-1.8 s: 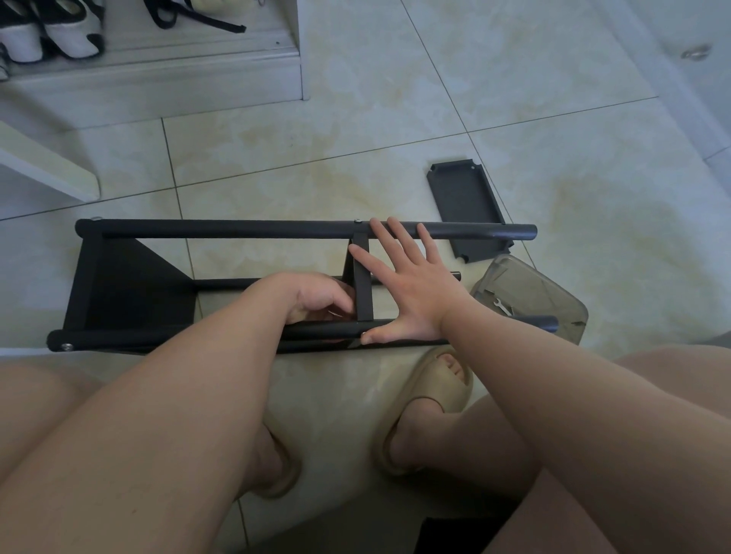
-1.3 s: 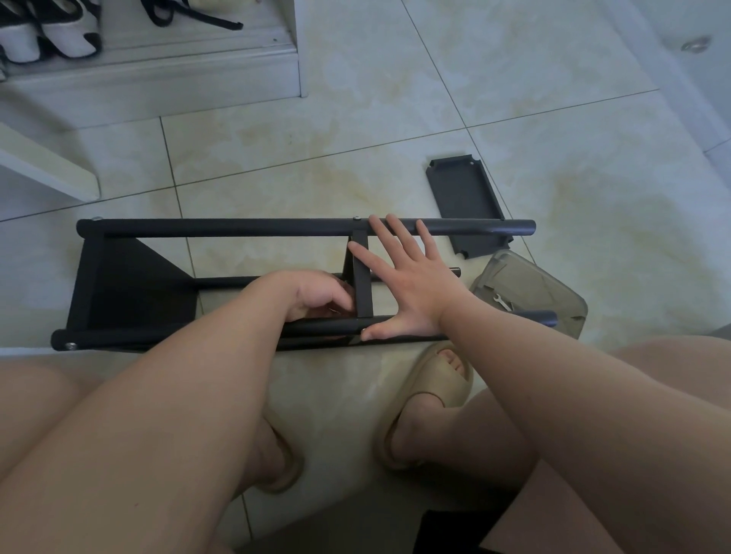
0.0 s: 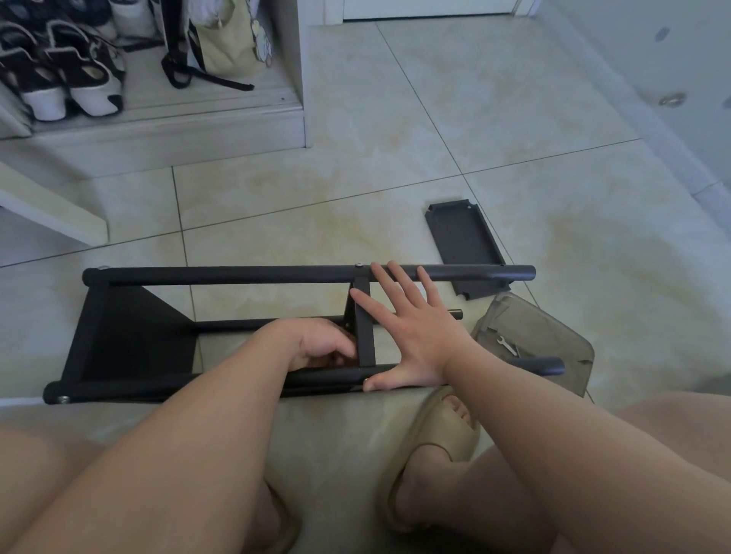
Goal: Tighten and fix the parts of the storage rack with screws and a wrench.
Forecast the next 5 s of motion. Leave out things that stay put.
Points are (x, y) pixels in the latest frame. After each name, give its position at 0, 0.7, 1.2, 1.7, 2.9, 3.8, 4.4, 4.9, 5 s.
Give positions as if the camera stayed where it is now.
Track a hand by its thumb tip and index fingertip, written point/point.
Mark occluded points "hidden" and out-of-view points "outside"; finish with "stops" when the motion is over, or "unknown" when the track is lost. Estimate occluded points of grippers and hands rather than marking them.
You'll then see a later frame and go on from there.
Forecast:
black metal rack frame: (323, 320) (324, 320) (324, 320) (322, 319) (325, 320) (317, 318) (276, 240) (275, 244) (277, 249)
left hand: (353, 363)/(361, 361) (358, 362)/(365, 369) (354, 364)/(367, 368) (356, 366)/(365, 371) (353, 364)/(368, 365) (291, 301)/(301, 294) (225, 176)/(229, 165) (224, 183)/(230, 171) (228, 187)/(235, 176)
right hand: (359, 383)/(356, 286) (359, 383)/(355, 285) (360, 383)/(355, 286) (360, 384)/(356, 286) (360, 383)/(356, 286) (412, 288)/(396, 275) (326, 162)/(317, 153) (309, 165)/(303, 155) (308, 171)/(304, 158)

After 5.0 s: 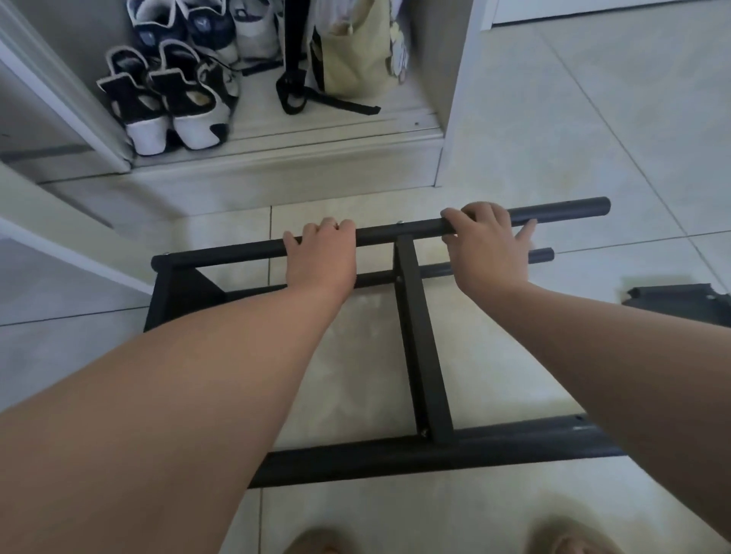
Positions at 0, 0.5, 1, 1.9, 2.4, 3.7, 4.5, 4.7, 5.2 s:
black metal rack frame: (386, 340) (369, 323) (369, 323) (369, 323) (369, 323) (381, 329) stops
silver screw: hidden hidden hidden hidden hidden (466, 489) (447, 483) (450, 485) hidden
left hand: (332, 253)/(344, 237) (442, 291)/(426, 239) outside outside (708, 549)/(696, 518) (456, 418)/(429, 444) (451, 419)/(426, 442) stops
right hand: (453, 235)/(447, 214) (550, 322)/(554, 258) outside outside outside (470, 499)/(489, 502) (441, 486)/(459, 492) (449, 492)/(455, 495) (451, 484)/(456, 498)

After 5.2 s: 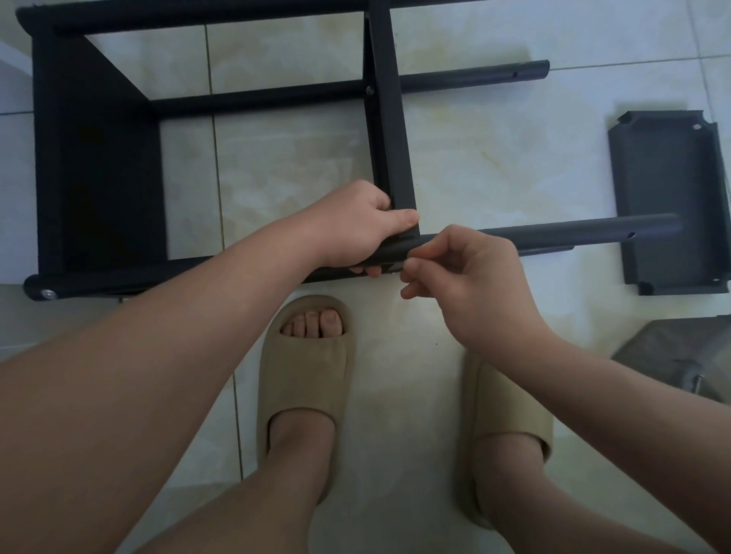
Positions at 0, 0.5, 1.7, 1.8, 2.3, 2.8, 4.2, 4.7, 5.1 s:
black metal rack frame: (347, 150) (345, 151) (342, 129) stops
small silver nut: hidden hidden hidden hidden hidden hidden outside (536, 177) hidden
left hand: (417, 210)/(390, 239) (410, 208)/(388, 230) (706, 370)/(671, 338) (713, 377)/(676, 335) (684, 367)/(690, 365) (691, 377)/(692, 374) (699, 272)/(700, 303) (551, 132)/(580, 177) (334, 130)/(365, 123)
right hand: (413, 266)/(417, 272) (402, 253)/(433, 238) outside outside (707, 396)/(692, 374) (729, 414)/(710, 397) outside (687, 138)/(692, 140) (426, 232)/(433, 204)

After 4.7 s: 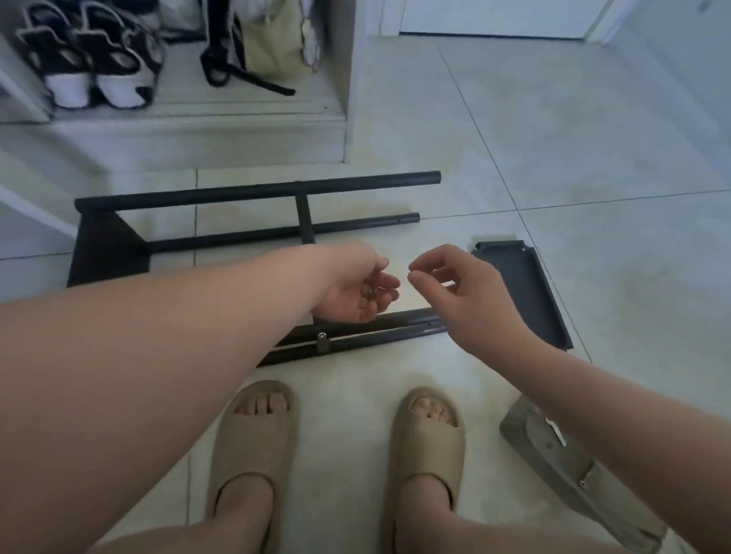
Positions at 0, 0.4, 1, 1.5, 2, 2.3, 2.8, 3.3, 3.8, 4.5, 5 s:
black metal rack frame: (280, 257) (280, 257) (287, 274) stops
silver screw: (323, 336) (323, 336) (318, 346) (313, 354) stops
left hand: (382, 267)/(393, 289) (273, 266)/(291, 262) (304, 338)/(325, 333) (300, 340)/(319, 336) (302, 338)/(312, 329) (309, 335)/(315, 332) (309, 340)/(316, 338) (310, 342)/(316, 341) (314, 342)/(318, 344) (308, 344)/(317, 345) (308, 345)/(317, 347)
right hand: (410, 274)/(411, 275) (327, 324)/(336, 307) (313, 354)/(337, 344) (309, 356)/(293, 296) (308, 352)/(304, 283) (308, 352)/(310, 279) stops

